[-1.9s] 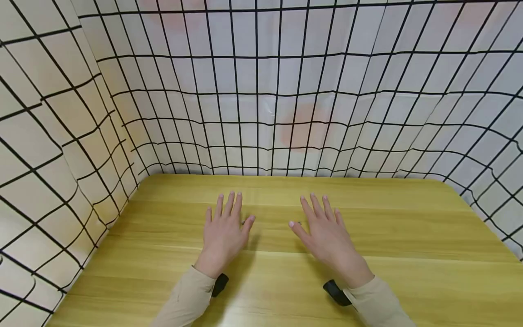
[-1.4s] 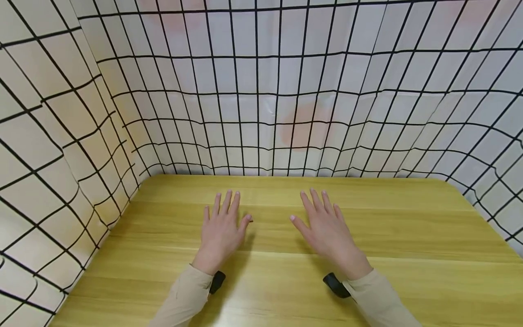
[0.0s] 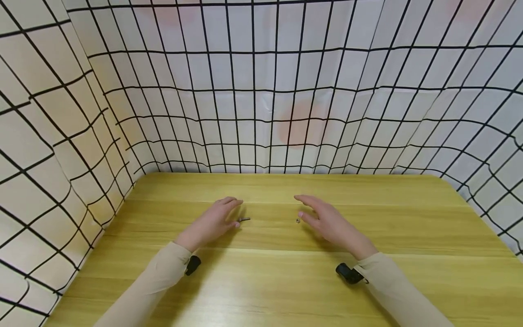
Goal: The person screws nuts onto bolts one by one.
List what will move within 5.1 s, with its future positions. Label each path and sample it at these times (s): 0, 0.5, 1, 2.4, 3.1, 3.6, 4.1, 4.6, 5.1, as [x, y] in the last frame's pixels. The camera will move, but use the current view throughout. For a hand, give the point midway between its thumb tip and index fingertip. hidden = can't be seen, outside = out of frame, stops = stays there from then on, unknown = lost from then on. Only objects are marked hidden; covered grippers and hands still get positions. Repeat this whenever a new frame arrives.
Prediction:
small metal bolt: [244, 220] [244, 220] [244, 220] [244, 218] [243, 216] [243, 211] [244, 204] stops
left hand: [252, 211] [253, 217] [252, 218] [252, 218] [250, 214] [250, 209] [251, 204] [251, 201] [252, 200]
right hand: [306, 203] [304, 208] [303, 211] [305, 219] [305, 219] [305, 219] [305, 219] [305, 218] [303, 215]

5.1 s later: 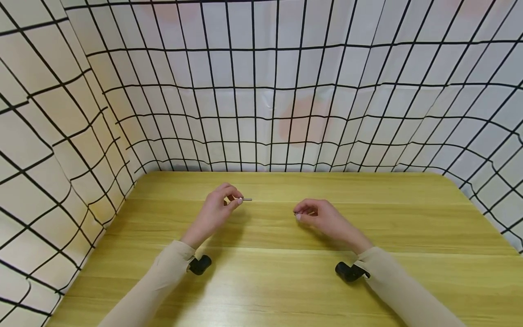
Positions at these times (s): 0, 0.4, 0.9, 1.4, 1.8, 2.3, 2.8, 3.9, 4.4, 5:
small metal bolt: [246, 199] [247, 196] [247, 191] [251, 190] [252, 189] [254, 190] [251, 186] [262, 187] [265, 189] [266, 190]
small metal nut: [295, 213] [295, 206] [291, 197] [289, 191] [285, 189] [280, 188] [279, 187] [274, 187] stops
left hand: [253, 199] [254, 196] [254, 191] [259, 191] [260, 189] [261, 187] [258, 183] [267, 185] [270, 187] [271, 190]
right hand: [305, 213] [304, 207] [300, 198] [297, 191] [294, 189] [290, 188] [288, 188] [283, 188] stops

